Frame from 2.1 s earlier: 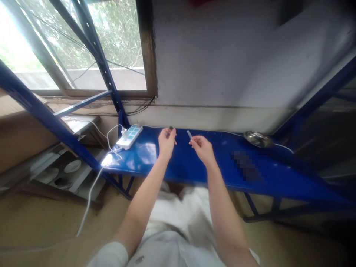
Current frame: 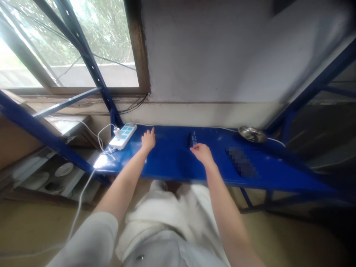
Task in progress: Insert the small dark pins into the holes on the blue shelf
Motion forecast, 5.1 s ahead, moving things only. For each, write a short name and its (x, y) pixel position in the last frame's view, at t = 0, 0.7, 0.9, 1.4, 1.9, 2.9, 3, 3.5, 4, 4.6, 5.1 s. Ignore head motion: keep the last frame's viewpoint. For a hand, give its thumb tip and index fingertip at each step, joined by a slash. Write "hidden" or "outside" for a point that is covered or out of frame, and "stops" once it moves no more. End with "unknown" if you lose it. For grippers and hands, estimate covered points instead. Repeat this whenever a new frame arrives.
small dark pin: hidden (159, 130) (169, 130) (178, 129) (179, 125) (174, 132) (170, 134) (168, 142) (169, 144) hidden hidden
clear plastic sleeve: hidden (165, 130) (175, 131) (184, 129) (186, 126) (189, 130) (185, 130) (175, 139) (175, 142) (175, 142) (176, 139)
left hand: (155, 135)/(154, 128) (159, 128)/(162, 127) (167, 130)/(170, 128) (180, 130)/(182, 128) (182, 128)/(180, 124) (176, 132)/(173, 131) (173, 136)/(170, 133) (169, 145)/(169, 143) (170, 145)/(170, 146) (167, 144)/(169, 137) (167, 138)/(169, 137)
right hand: (191, 148)/(192, 149) (183, 143)/(183, 144) (184, 134)/(182, 140) (191, 127)/(189, 138) (187, 128)/(186, 125) (189, 132)/(189, 131) (184, 135)/(184, 134) (175, 144)/(174, 143) (175, 145)/(174, 146) (174, 147)/(175, 145) (175, 143)/(174, 143)

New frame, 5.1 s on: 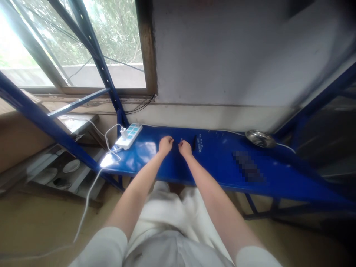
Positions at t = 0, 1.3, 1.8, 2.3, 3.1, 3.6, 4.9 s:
small dark pin: hidden (176, 131) (179, 133) (177, 136) (159, 141) stops
clear plastic sleeve: (181, 141) (184, 135) (183, 134) (179, 137) hidden hidden hidden
left hand: (173, 140)/(174, 139) (176, 131)/(176, 130) (180, 134)/(179, 133) (177, 137)/(177, 139) (160, 144)/(159, 144) (172, 146)/(170, 147) (185, 146)/(184, 146)
right hand: (180, 144)/(179, 144) (186, 138)/(182, 137) (184, 136)/(181, 131) (179, 139)/(177, 131) (184, 139)/(182, 135) (203, 138)/(201, 136) (199, 151)/(200, 151)

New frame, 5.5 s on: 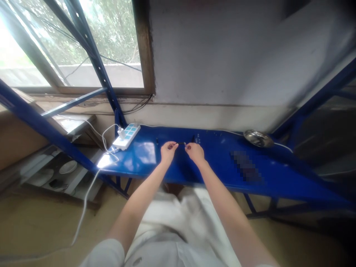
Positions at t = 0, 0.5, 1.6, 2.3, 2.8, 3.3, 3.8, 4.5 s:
small dark pin: (175, 145) (174, 143) (160, 139) stops
small dark pin: hidden hidden hidden hidden hidden hidden (188, 144) (179, 142)
left hand: (177, 145)/(176, 144) (176, 144)/(175, 142) (159, 137)/(161, 138) (160, 139)/(160, 139) (176, 136)/(179, 132) (190, 150)/(195, 142) (188, 144)/(189, 144) (181, 143)/(182, 142)
right hand: (186, 148)/(186, 149) (187, 145)/(186, 148) (190, 145)/(188, 145) (194, 144)/(193, 145) (204, 145)/(203, 145) (202, 149)/(202, 147) (197, 148)/(199, 148) (197, 148)/(197, 149)

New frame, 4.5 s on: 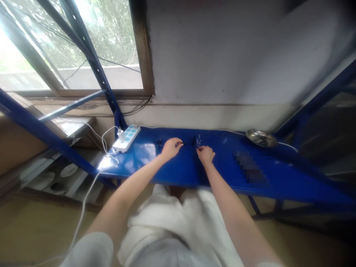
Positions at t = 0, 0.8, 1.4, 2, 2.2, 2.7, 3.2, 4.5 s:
small dark pin: (180, 144) (178, 143) (178, 143) (172, 136) (166, 138) (164, 141) stops
clear plastic sleeve: (199, 148) (187, 145) (187, 146) (175, 138) hidden hidden hidden hidden
left hand: (182, 144)/(182, 143) (180, 143)/(181, 142) (181, 144)/(181, 142) (171, 134)/(173, 135) (165, 137)/(167, 139) (162, 140)/(164, 141) (161, 140)/(163, 141) (192, 146)/(193, 141)
right hand: (199, 149)/(198, 150) (188, 148)/(188, 150) (189, 147)/(187, 149) (186, 149)/(185, 146) (189, 151)/(187, 148) (190, 152)/(187, 149) (190, 152)/(187, 149) (200, 147)/(201, 147)

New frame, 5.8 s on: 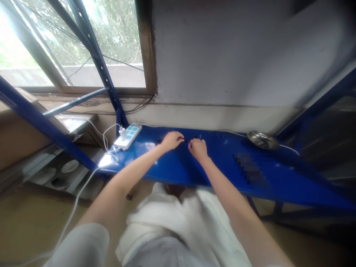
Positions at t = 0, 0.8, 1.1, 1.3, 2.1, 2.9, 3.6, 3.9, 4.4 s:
small dark pin: (181, 139) (167, 139) stops
small dark pin: hidden hidden hidden hidden hidden (192, 139) (183, 137) (182, 138) (184, 140)
clear plastic sleeve: hidden hidden hidden hidden hidden (200, 143) (191, 140) (189, 141) (188, 141)
left hand: (183, 140)/(184, 139) (167, 137)/(168, 138) (167, 138)/(168, 138) (167, 139)/(168, 138) (189, 139)/(194, 134) (192, 140)/(192, 140) (185, 137)/(186, 136) (184, 138)/(184, 136) (185, 142)/(186, 140)
right hand: (191, 144)/(190, 146) (189, 149)/(188, 150) (190, 150)/(188, 151) (191, 150)/(189, 151) (203, 147)/(203, 145) (199, 144)/(200, 143) (191, 142)/(191, 144) (190, 143)/(189, 144) (187, 142)/(186, 144)

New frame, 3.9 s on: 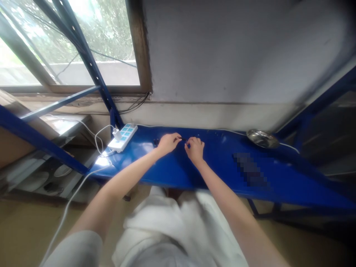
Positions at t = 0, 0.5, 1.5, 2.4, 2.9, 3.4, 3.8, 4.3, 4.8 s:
small dark pin: (179, 139) (181, 141) (167, 140) (167, 140) (168, 141) (168, 141) (168, 141) (168, 141) hidden
small dark pin: hidden hidden (193, 138) (193, 138) (193, 138) (194, 138) (194, 138) (182, 140) (177, 140)
clear plastic sleeve: hidden hidden (197, 137) (197, 137) (197, 137) (197, 137) (197, 137) (194, 137) (190, 137)
left hand: (180, 139)/(181, 137) (182, 143)/(183, 141) (167, 138)/(168, 139) (167, 140)/(169, 138) (171, 140)/(173, 134) (192, 143)/(194, 131) (193, 139)/(194, 138) (184, 140)/(184, 139) (177, 139)/(177, 139)
right hand: (187, 143)/(186, 145) (184, 143)/(184, 145) (187, 149)/(186, 149) (190, 150)/(189, 150) (195, 150)/(194, 150) (200, 150)/(198, 146) (201, 150)/(198, 144) (193, 144)/(194, 139) (197, 138)/(196, 137)

